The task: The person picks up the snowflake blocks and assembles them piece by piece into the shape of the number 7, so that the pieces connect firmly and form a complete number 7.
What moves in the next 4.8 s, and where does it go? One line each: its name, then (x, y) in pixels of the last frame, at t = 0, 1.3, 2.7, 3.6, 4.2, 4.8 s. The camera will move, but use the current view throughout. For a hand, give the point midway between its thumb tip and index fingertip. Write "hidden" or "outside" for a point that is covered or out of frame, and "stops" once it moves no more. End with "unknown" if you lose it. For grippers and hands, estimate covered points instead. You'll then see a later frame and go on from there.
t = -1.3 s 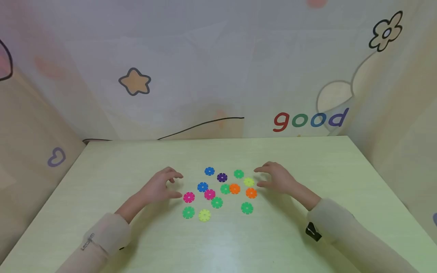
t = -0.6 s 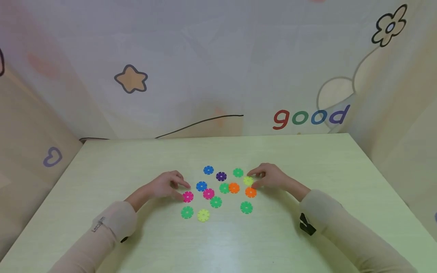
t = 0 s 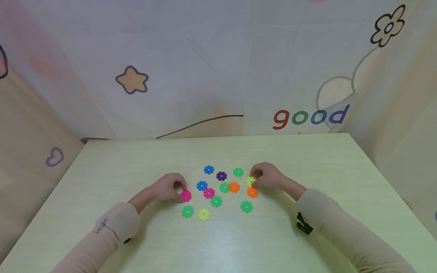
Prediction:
pink snowflake block: (186, 196) (189, 185) (206, 180) (212, 182) stops
yellow snowflake block: (251, 181) (247, 181) (229, 181) (226, 183) stops
left hand: (191, 191) (196, 181) (210, 176) (216, 178) (218, 180) (218, 181)
right hand: (251, 178) (249, 177) (232, 177) (229, 180) (227, 184) (227, 185)

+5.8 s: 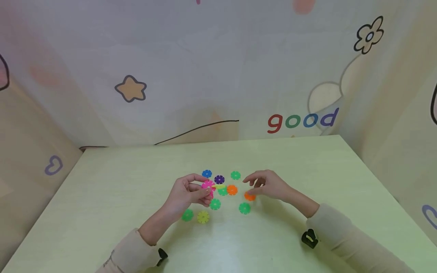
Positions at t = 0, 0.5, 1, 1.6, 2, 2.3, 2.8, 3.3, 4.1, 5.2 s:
orange snowflake block: (250, 196) (250, 196) (250, 196) (252, 191) (251, 189) (251, 188) (249, 183) (244, 182) (235, 179) (228, 182)
right hand: (246, 184) (249, 188) (251, 192) (250, 189) (249, 187) (248, 186) (246, 180) (242, 180) (233, 177) (226, 180)

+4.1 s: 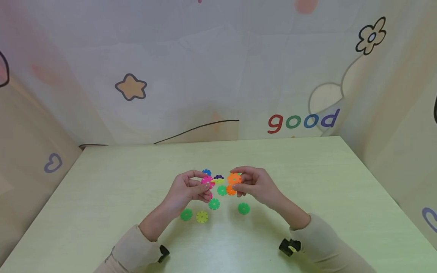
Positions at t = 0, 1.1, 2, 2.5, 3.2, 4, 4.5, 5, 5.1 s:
orange snowflake block: (235, 180) (228, 183) (226, 182) (226, 181) (222, 182) stops
right hand: (233, 177) (226, 180) (224, 179) (225, 178) (235, 182) (242, 196) (243, 202) stops

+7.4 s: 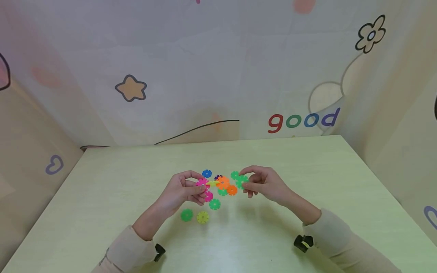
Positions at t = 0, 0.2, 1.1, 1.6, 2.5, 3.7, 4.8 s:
pink snowflake block: (202, 184) (203, 184) (203, 184) (204, 186) (201, 193) (194, 193) (193, 191)
yellow snowflake block: (212, 183) (213, 183) (213, 183) (215, 184) (211, 191) (203, 190) (203, 189)
orange snowflake block: (223, 182) (223, 182) (224, 183) (225, 184) (221, 192) (214, 190) (214, 189)
green snowflake block: (242, 181) (240, 181) (237, 181) (237, 182) (231, 190) (225, 189) (225, 189)
left hand: (209, 181) (210, 182) (211, 182) (214, 182) (223, 190) (217, 187) (217, 186)
right hand: (241, 178) (240, 177) (237, 176) (236, 180) (231, 191) (236, 171) (236, 172)

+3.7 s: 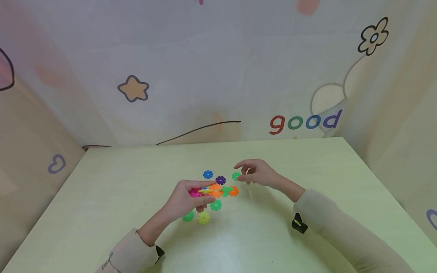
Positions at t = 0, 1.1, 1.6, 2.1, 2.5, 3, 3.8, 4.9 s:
green snowflake block: (236, 176) (236, 176) (240, 176) (239, 175) (242, 173) (243, 173) (243, 178) (239, 185)

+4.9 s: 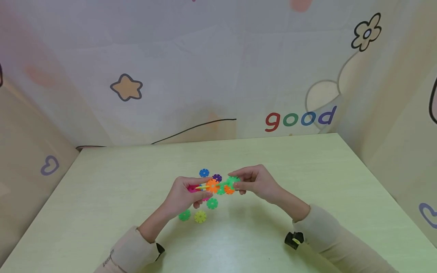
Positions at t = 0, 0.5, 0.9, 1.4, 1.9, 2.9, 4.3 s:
pink snowflake block: (193, 189) (195, 191) (193, 190) (188, 189) (184, 189) (178, 188) (181, 186)
yellow snowflake block: (202, 187) (205, 190) (202, 188) (198, 188) (193, 188) (188, 186) (190, 182)
orange snowflake block: (212, 186) (215, 189) (213, 187) (208, 187) (204, 186) (198, 185) (199, 180)
green snowflake block: (223, 184) (225, 188) (223, 186) (219, 185) (214, 186) (209, 183) (209, 176)
green snowflake block: (233, 183) (234, 187) (232, 184) (229, 183) (225, 184) (218, 182) (217, 173)
orange snowflake block: (229, 190) (229, 190) (229, 190) (229, 190) (229, 190) (230, 189) (228, 176)
left hand: (216, 183) (218, 186) (216, 185) (212, 184) (208, 185) (201, 182) (203, 178)

